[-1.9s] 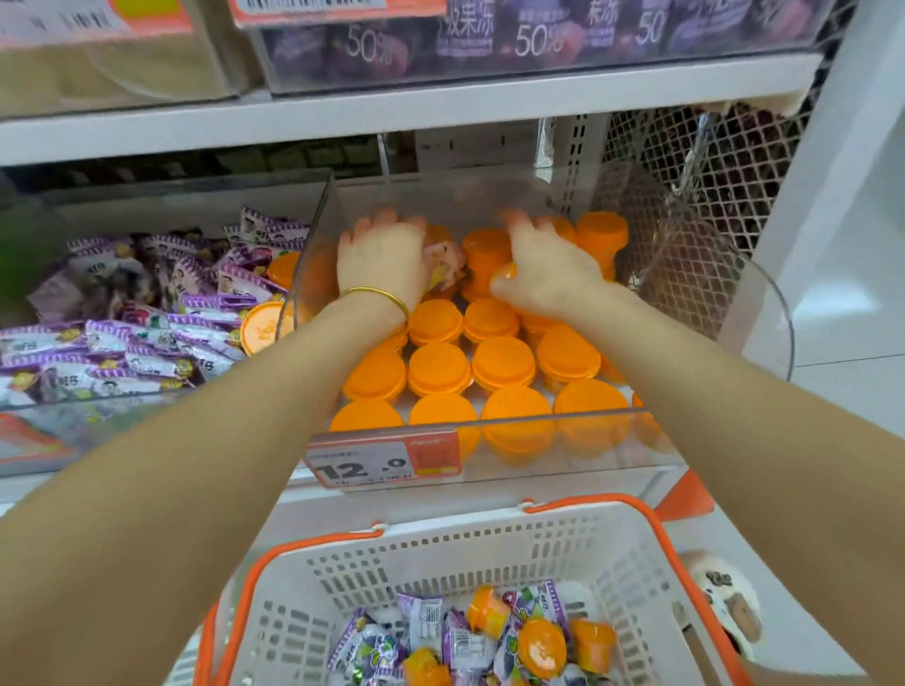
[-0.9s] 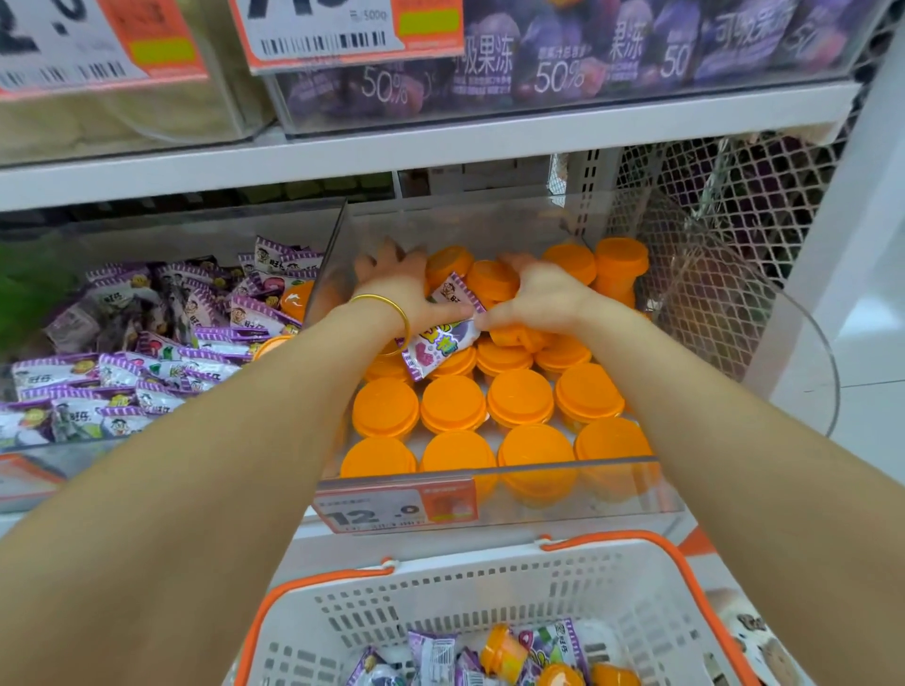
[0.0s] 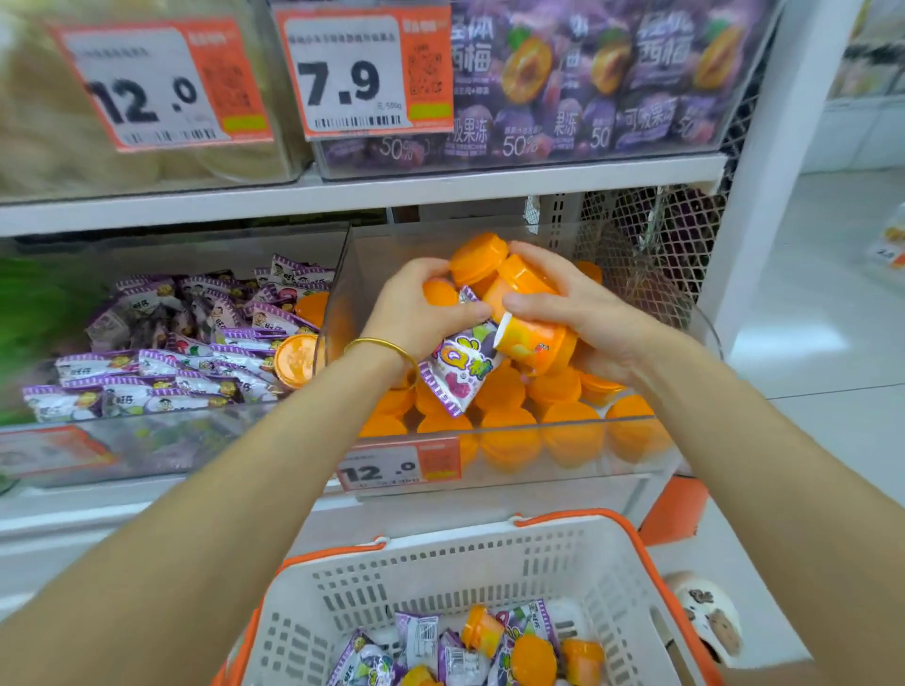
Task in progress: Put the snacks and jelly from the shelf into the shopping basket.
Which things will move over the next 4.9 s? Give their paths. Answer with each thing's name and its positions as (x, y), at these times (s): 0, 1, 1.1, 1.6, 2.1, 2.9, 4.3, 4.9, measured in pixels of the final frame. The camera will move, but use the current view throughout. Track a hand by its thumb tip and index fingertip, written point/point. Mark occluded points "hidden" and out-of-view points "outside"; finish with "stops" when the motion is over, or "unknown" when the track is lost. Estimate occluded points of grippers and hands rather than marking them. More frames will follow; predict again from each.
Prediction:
bunch of orange jelly cups with a candy packet: (488, 318) outside outside outside outside outside hidden hidden
purple candy packet: hidden (493, 295) (493, 295) (493, 295) (491, 295) (452, 649) (530, 594) (530, 594)
small stack of orange jelly cups: (560, 284) (560, 284) (560, 284) (555, 289) (545, 292) (545, 592) hidden hidden
left hand: (493, 310)/(457, 265) (482, 655)/(483, 605) (495, 583)/(503, 551) (505, 294)/(489, 256) (486, 284)/(479, 284) (440, 615)/(431, 629) (504, 353)/(496, 305) (495, 362)/(469, 298)
right hand: (497, 318)/(503, 253) (531, 664)/(531, 616) (536, 615)/(522, 579) (532, 299)/(565, 252) (505, 302)/(544, 273) outside/(531, 564) (506, 368)/(520, 303) (512, 364)/(543, 302)

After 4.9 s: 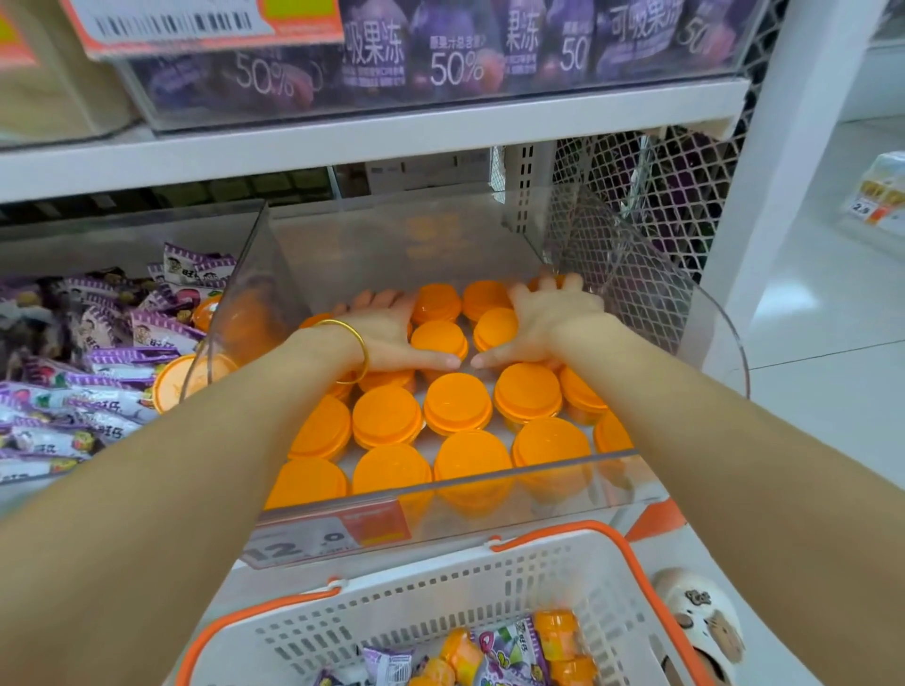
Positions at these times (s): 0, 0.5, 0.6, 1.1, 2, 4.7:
bunch of orange jelly cups: (467, 322) (472, 322) (472, 323) (463, 326) (457, 297) outside
left hand: (456, 365)/(422, 285) (464, 371)/(439, 277) (463, 372)/(436, 273) (446, 367)/(420, 293) (444, 321)/(429, 265) outside
right hand: (477, 365)/(511, 287) (489, 369)/(511, 275) (492, 370)/(499, 271) (480, 371)/(503, 276) (473, 318)/(485, 253) outside/(526, 677)

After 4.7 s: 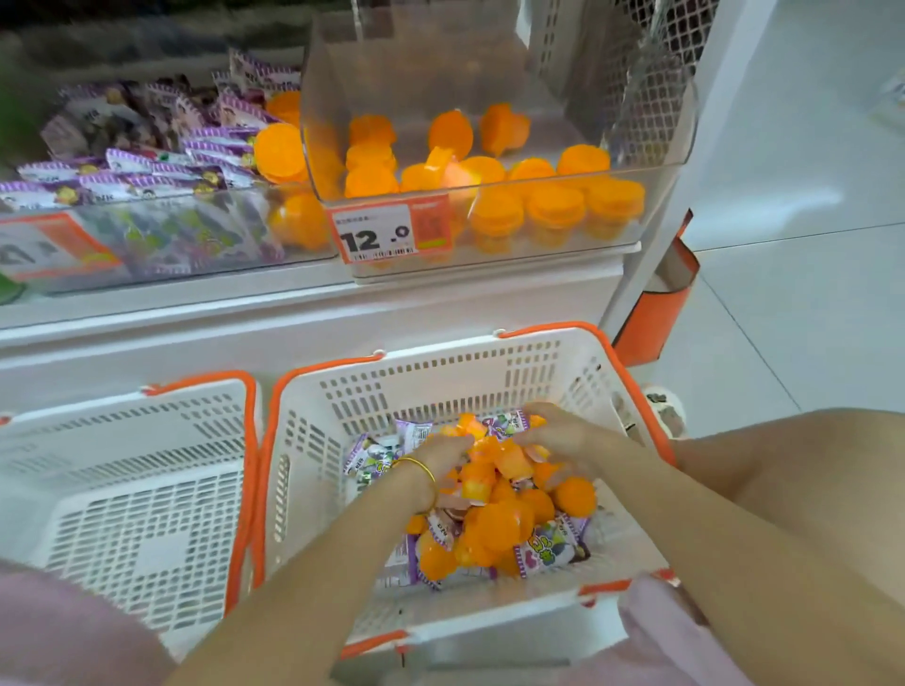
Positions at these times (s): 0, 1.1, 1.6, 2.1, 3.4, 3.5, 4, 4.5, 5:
bunch of orange jelly cups: (495, 474) (510, 429) (510, 429) (510, 429) hidden hidden hidden hidden hidden
bunch of orange jelly cups: (549, 191) (518, 179) (505, 174) (503, 169) (503, 166) (505, 163) (502, 145) (503, 148) (509, 98)
left hand: (480, 437)/(475, 447) (501, 185)/(481, 128) (492, 215)/(481, 125) (488, 225)/(472, 120) (507, 187)/(492, 128) (508, 191)/(493, 130) (524, 170)/(501, 144) (516, 174)/(501, 144) (531, 121)/(513, 98)
right hand: (511, 437)/(520, 405) (524, 197)/(530, 130) (517, 189)/(536, 129) (515, 194)/(520, 116) (511, 167)/(507, 162) (500, 152)/(506, 145) (521, 132)/(511, 105) (515, 132)/(508, 113) (519, 78)/(511, 59)

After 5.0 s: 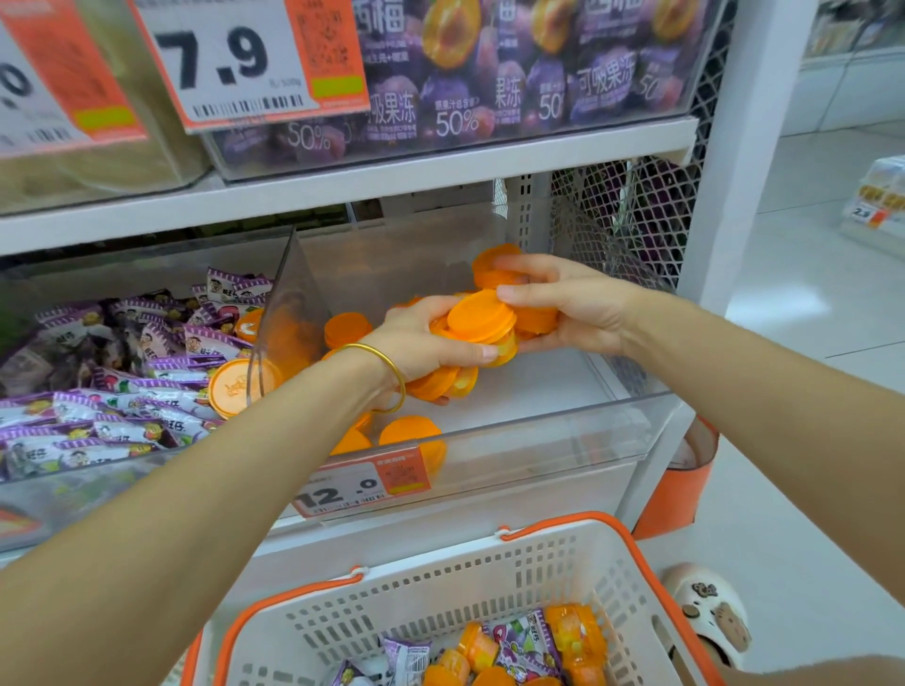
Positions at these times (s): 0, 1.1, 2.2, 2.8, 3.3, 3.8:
bunch of orange jelly cups: (484, 322) outside hidden hidden hidden hidden
bunch of orange jelly cups: (429, 327) (429, 327) (447, 337) (456, 311) outside outside
left hand: (509, 352)/(490, 311) outside/(474, 666) (432, 374)/(416, 293) (449, 341)/(424, 281) outside/(446, 600) (408, 595)/(417, 524)
right hand: (493, 299)/(485, 272) outside/(536, 669) (446, 367)/(449, 286) (461, 325)/(459, 269) outside/(443, 667) (467, 649)/(450, 608)

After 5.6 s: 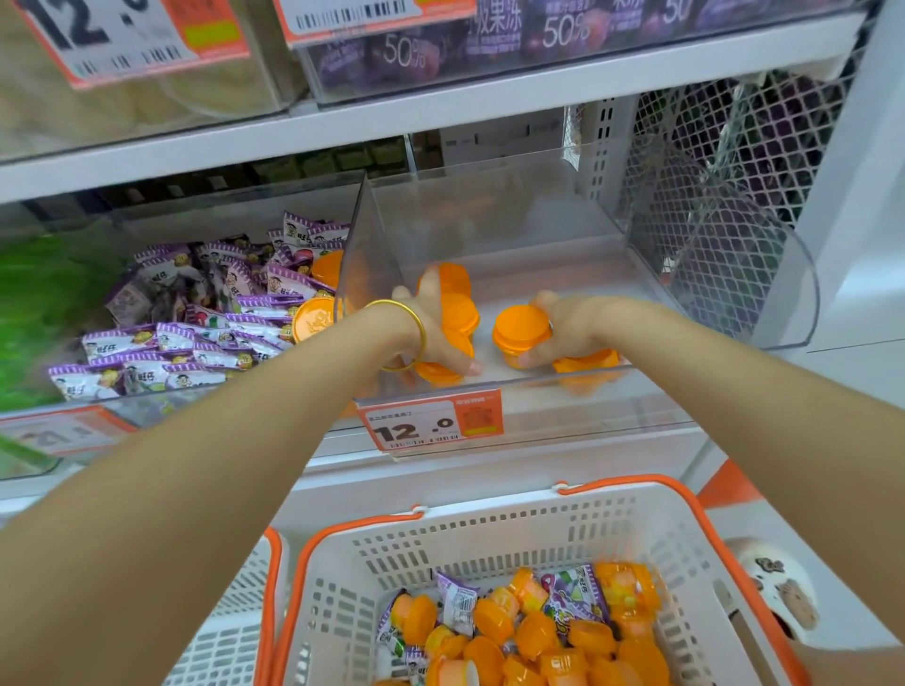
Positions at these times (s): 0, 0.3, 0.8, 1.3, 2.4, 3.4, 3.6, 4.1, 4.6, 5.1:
bunch of orange jelly cups: (488, 332) (498, 319) (487, 300) (497, 280) outside (337, 683) hidden hidden hidden hidden
bunch of purple candy packets: (226, 351) (226, 351) (226, 351) (226, 351) (226, 351) (226, 351) (240, 368) (229, 372) (230, 375) (161, 331)
left hand: (476, 364)/(430, 264) (494, 329)/(461, 277) (472, 298)/(430, 245) (497, 297)/(479, 245) outside/(419, 627) (247, 363)/(233, 304) (224, 361)/(236, 328) (208, 363)/(200, 312) (203, 360)/(211, 335) (127, 300)/(140, 290)
right hand: (519, 367)/(537, 313) (518, 348)/(542, 294) (486, 309)/(509, 270) (492, 257)/(501, 240) outside/(474, 645) (233, 367)/(259, 279) (237, 367)/(271, 287) (252, 355)/(285, 298) (252, 365)/(279, 322) (202, 291)/(213, 268)

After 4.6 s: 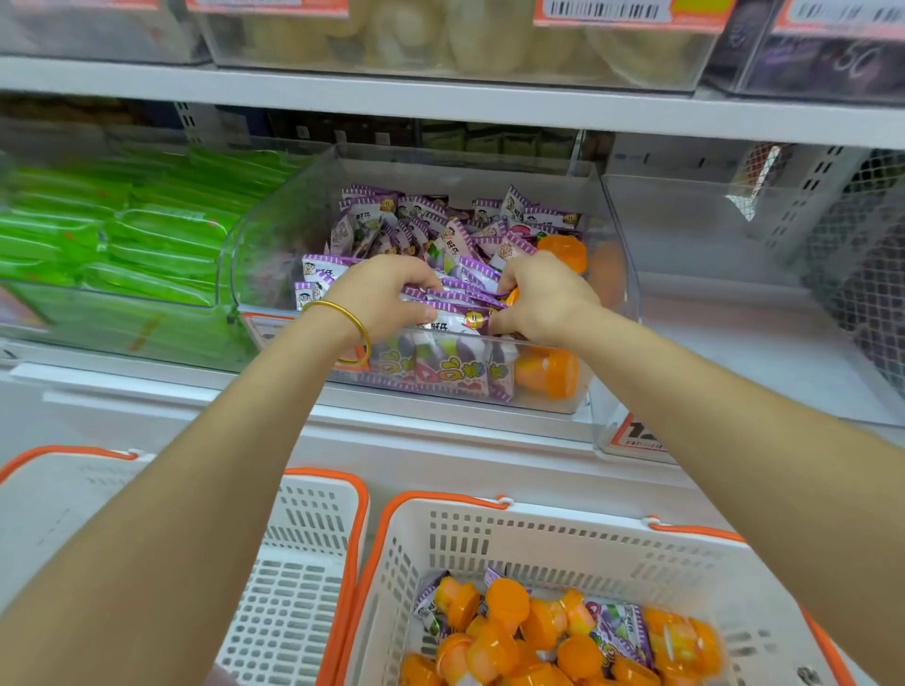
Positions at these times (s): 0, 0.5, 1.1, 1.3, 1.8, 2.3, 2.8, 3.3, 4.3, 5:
bunch of purple candy packets: (452, 328) (450, 270) (518, 620) outside outside outside outside outside outside hidden
bunch of purple candy packets with a jelly cup: (460, 252) (460, 252) (460, 252) (460, 252) (460, 252) (448, 283) (436, 293) (449, 294) (550, 396) outside
left hand: (435, 307)/(439, 285) (430, 233)/(434, 226) (524, 531)/(516, 515) (523, 646)/(524, 622) (533, 535)/(545, 496) (386, 291)/(364, 241) (392, 334)/(379, 229) (423, 336)/(415, 225) (491, 458)/(511, 235) (535, 598)/(534, 509)
right hand: (477, 324)/(500, 289) (493, 243)/(507, 223) (594, 587)/(634, 574) outside/(582, 665) (591, 605)/(565, 554) (499, 286)/(540, 228) (450, 286)/(483, 231) (445, 295)/(463, 229) (538, 410)/(540, 250) (602, 636)/(583, 573)

